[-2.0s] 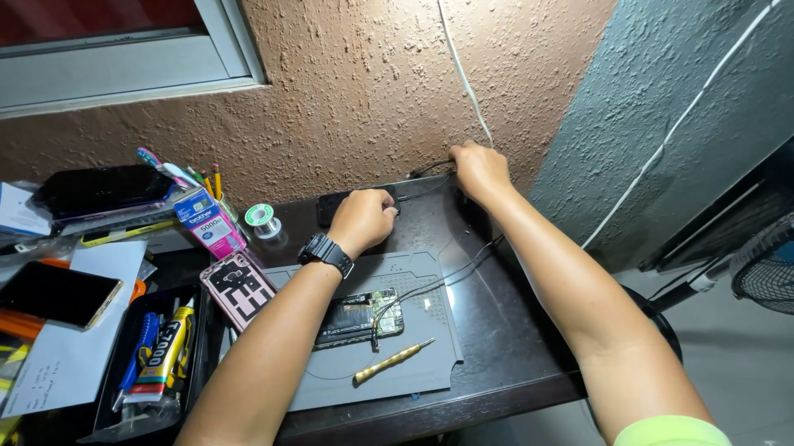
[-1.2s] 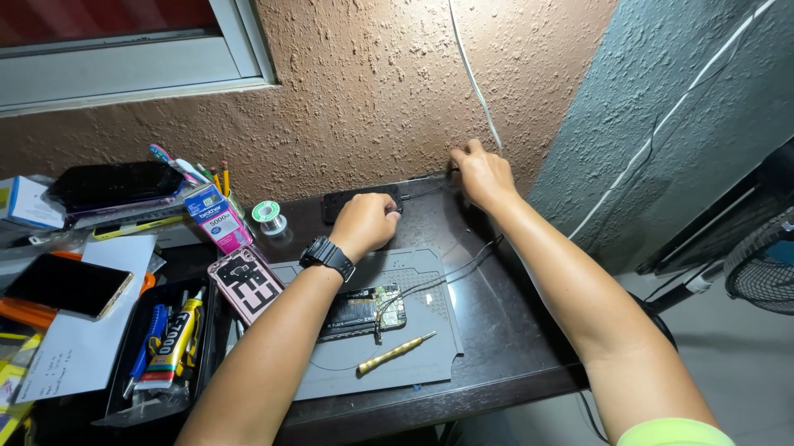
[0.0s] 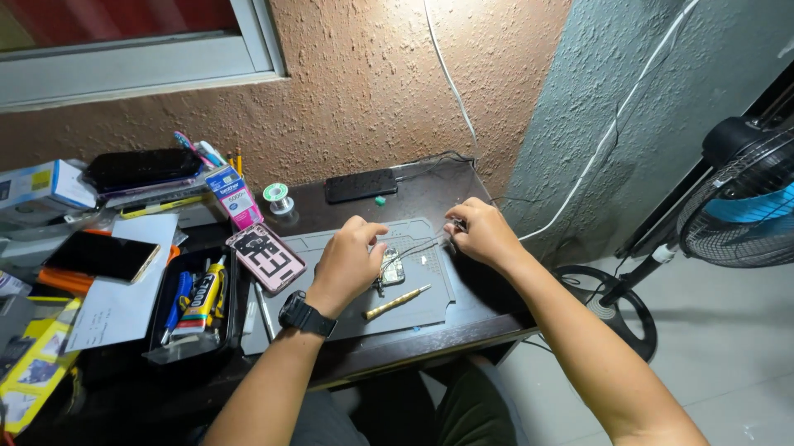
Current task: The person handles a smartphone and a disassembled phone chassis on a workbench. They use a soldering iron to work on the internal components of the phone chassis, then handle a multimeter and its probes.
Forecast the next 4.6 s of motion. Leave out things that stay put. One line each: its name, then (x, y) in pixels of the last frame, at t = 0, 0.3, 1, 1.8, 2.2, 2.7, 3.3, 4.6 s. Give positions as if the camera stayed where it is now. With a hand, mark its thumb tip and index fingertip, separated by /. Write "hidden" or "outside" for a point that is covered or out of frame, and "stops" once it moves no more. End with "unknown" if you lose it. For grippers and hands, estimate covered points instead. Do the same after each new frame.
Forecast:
black charging cable: (444, 156) (444, 156) (444, 156) (444, 156) (444, 156) (444, 156) (444, 156) (421, 166)
left hand: (382, 247)/(384, 233) (367, 251)/(375, 241) (371, 259)/(378, 251) (353, 293)/(354, 248) (355, 316)/(350, 276) (356, 329)/(351, 306) stops
right hand: (449, 228)/(447, 217) (444, 235)/(441, 227) (465, 233)/(454, 224) (458, 258)/(454, 251) (439, 265)/(449, 251) (438, 264)/(450, 257) (445, 218)/(452, 209) (447, 161)/(438, 161)

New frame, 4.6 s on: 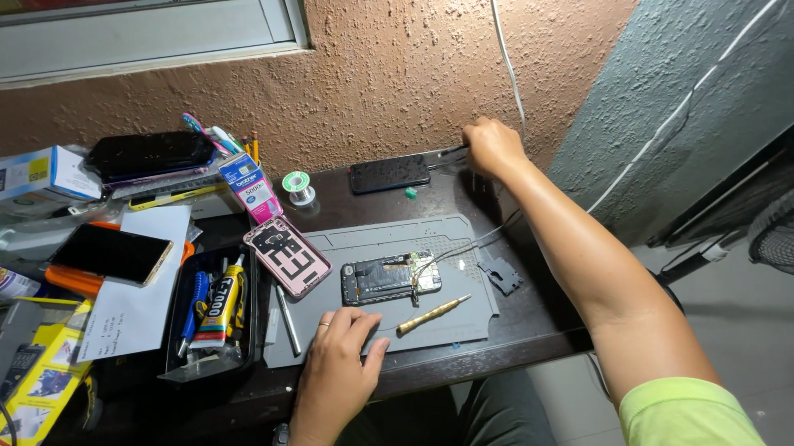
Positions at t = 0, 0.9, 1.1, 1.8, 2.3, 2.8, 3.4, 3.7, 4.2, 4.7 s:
black charging cable: (454, 151) (462, 167) (468, 164) (464, 172) (485, 171) stops
small dark phone board cover: (501, 275) (501, 275) (501, 275) (501, 275) (501, 275) (499, 271) (506, 278) (507, 283) (455, 246) (383, 237)
left hand: (384, 342)/(379, 319) (387, 341)/(380, 320) (386, 341)/(381, 321) (386, 342)/(382, 322) (386, 341)/(382, 322) (380, 351)/(381, 338) stops
right hand: (483, 146)/(473, 146) (487, 159)/(473, 156) (498, 162)/(483, 159) (478, 174)/(459, 163) (487, 228)/(478, 213) (509, 283)/(502, 272) (507, 286)/(501, 257) (514, 286)/(509, 259) (473, 226)/(471, 215) (401, 218)/(395, 209)

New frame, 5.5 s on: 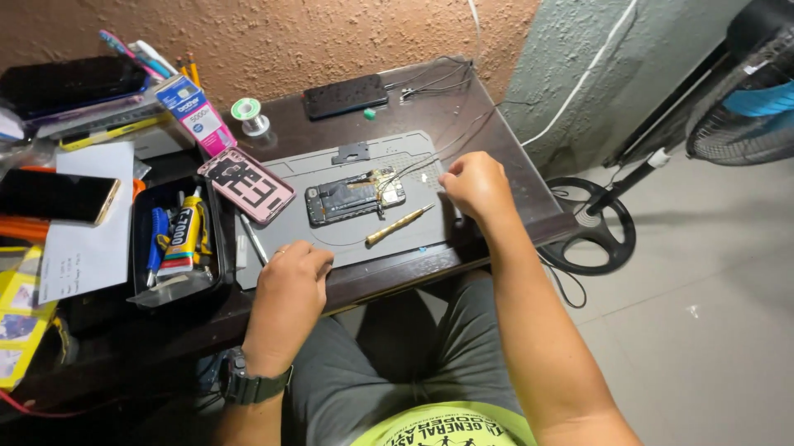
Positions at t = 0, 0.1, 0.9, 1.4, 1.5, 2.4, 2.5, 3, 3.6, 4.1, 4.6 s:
gray repair mat: (344, 206) (344, 206) (344, 206) (356, 200) (366, 196) (405, 180) (406, 179) (416, 177) stops
silver craft knife: (253, 239) (253, 239) (253, 239) (253, 239) (253, 239) (253, 239) (253, 239) (253, 239) (323, 221) (330, 205) (347, 201)
translucent white knife cap: (241, 251) (241, 251) (241, 251) (241, 251) (241, 251) (241, 251) (241, 251) hidden hidden (315, 222) (319, 225)
left hand: (328, 265)/(332, 263) (329, 265)/(333, 264) (326, 270)/(333, 270) (343, 257)/(350, 259) (355, 254)/(362, 256) (394, 237)/(402, 234) (398, 235)/(404, 234) (393, 251)/(402, 244) (404, 319)/(412, 331) (333, 243)/(319, 236) (319, 223)/(313, 220)
right hand: (442, 178)/(447, 174) (442, 178)/(446, 178) (439, 174)/(440, 175) (454, 164)/(453, 164) (463, 161)/(461, 161) (500, 145)/(495, 149) (499, 143)/(496, 148) (487, 127)/(490, 123) (342, 218)/(334, 206) (368, 213)/(363, 202) (381, 207)/(370, 197)

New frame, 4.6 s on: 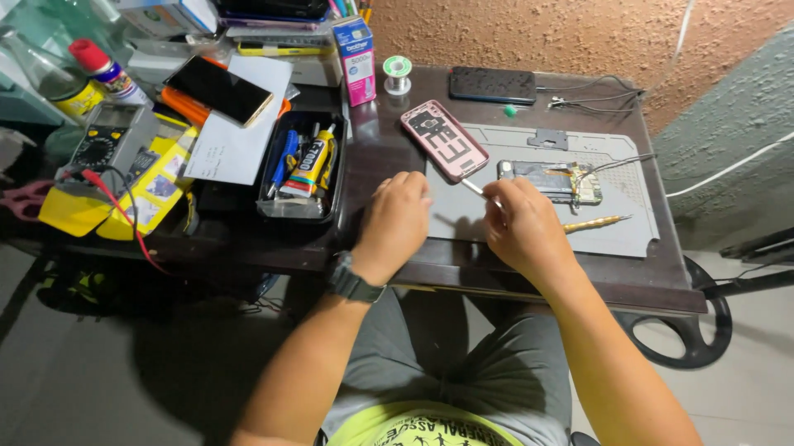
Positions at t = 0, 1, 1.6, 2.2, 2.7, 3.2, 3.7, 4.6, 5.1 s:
silver craft knife: (483, 193) (461, 214) (346, 199) hidden hidden hidden hidden hidden hidden
translucent white knife cap: (425, 204) (431, 211) (340, 195) hidden hidden hidden hidden hidden hidden
yellow T-7000 glue tube: (311, 162) (311, 162) (311, 162) (311, 162) (314, 164) (317, 165) (315, 170) (303, 146) (299, 143)
left hand: (428, 202)/(424, 197) (426, 215)/(426, 211) (349, 197)/(337, 172) (313, 218)/(297, 225) (340, 230)/(305, 213) (289, 215)/(270, 193) (316, 208)/(307, 211) (320, 225)/(304, 192) (340, 224)/(300, 188)
right hand: (494, 209)/(487, 196) (479, 212)/(468, 210) (384, 190)/(381, 188) (300, 152)/(293, 158) (291, 190)/(280, 186) (316, 145)/(295, 146) (312, 164)/(295, 159) (305, 174)/(285, 152) (299, 165)/(291, 153)

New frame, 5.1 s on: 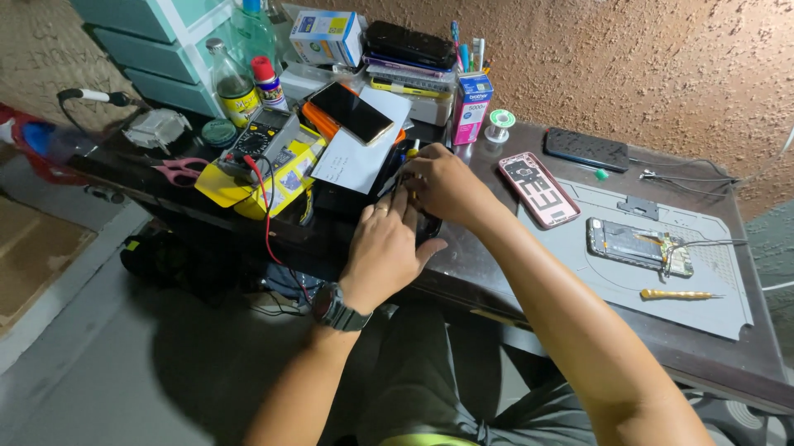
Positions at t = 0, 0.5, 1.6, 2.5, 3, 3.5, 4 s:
yellow T-7000 glue tube: (407, 167) (409, 168) hidden hidden (398, 182) stops
gray digital multimeter with leads: (258, 141) (258, 141) (258, 141) (264, 121) (452, 222) (539, 240) (517, 230)
left hand: (449, 242)/(411, 205) (454, 235)/(415, 192) (449, 238)/(428, 208) (277, 149)/(228, 105) (473, 263)/(420, 191) (508, 237)/(520, 223) (481, 231)/(507, 226)
right hand: (410, 186)/(404, 174) (451, 191)/(445, 175) (421, 180)/(415, 162) (376, 201)/(373, 180) (482, 227)/(493, 199) (548, 264)/(554, 271) (525, 253)/(535, 263)

